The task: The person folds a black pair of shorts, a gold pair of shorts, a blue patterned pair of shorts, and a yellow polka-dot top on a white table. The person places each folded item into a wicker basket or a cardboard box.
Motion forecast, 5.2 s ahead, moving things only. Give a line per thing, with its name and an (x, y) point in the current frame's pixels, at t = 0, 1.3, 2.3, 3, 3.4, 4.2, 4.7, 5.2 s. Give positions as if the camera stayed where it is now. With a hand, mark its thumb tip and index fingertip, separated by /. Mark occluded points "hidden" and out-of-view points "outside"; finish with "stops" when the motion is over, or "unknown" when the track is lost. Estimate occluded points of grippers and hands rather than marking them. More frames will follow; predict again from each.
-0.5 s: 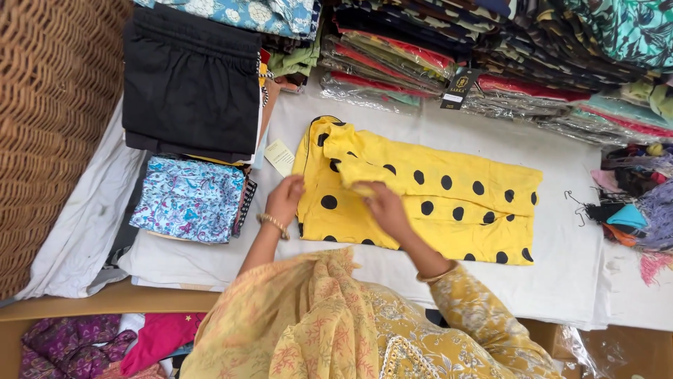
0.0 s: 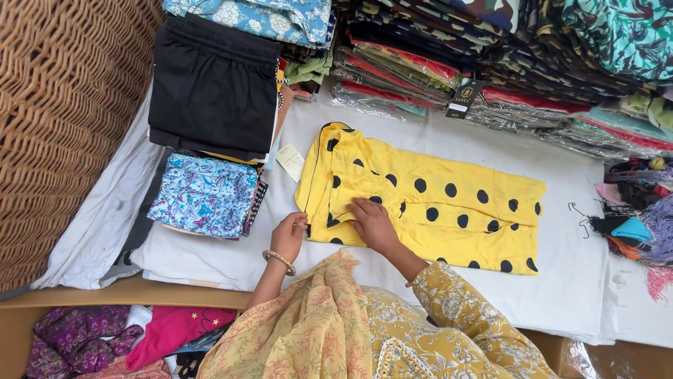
left hand: (301, 223)/(304, 215) (310, 212)/(308, 213) (321, 214)/(322, 205) (334, 174)/(340, 169) (332, 175)/(338, 162) (333, 190)/(336, 163) (347, 220)/(344, 194) (353, 227)/(349, 197)
right hand: (354, 223)/(349, 206) (351, 130)/(350, 132) (357, 221)/(351, 205) (406, 152)/(401, 149) (398, 158)/(394, 153) (353, 232)/(349, 213) (412, 233)/(419, 214) (529, 228)/(548, 228)

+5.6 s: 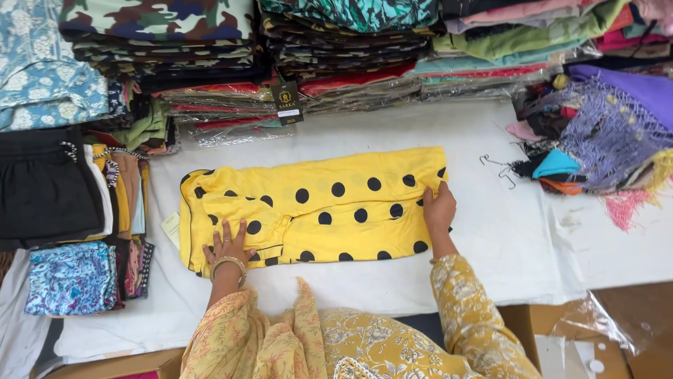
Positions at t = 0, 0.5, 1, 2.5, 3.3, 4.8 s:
yellow polka-dot top: (313, 211) (302, 212) (281, 213) (246, 214) (244, 216) (328, 209)
left hand: (255, 251)/(244, 221) (265, 245)/(254, 220) (364, 276)/(376, 256) (274, 243)/(263, 230) (205, 256)/(197, 260) (270, 255)/(272, 247)
right hand: (426, 189)/(438, 184) (378, 205)/(378, 199) (394, 176)/(389, 184) (287, 154)/(280, 150) (212, 166)/(211, 158) (404, 240)/(398, 236)

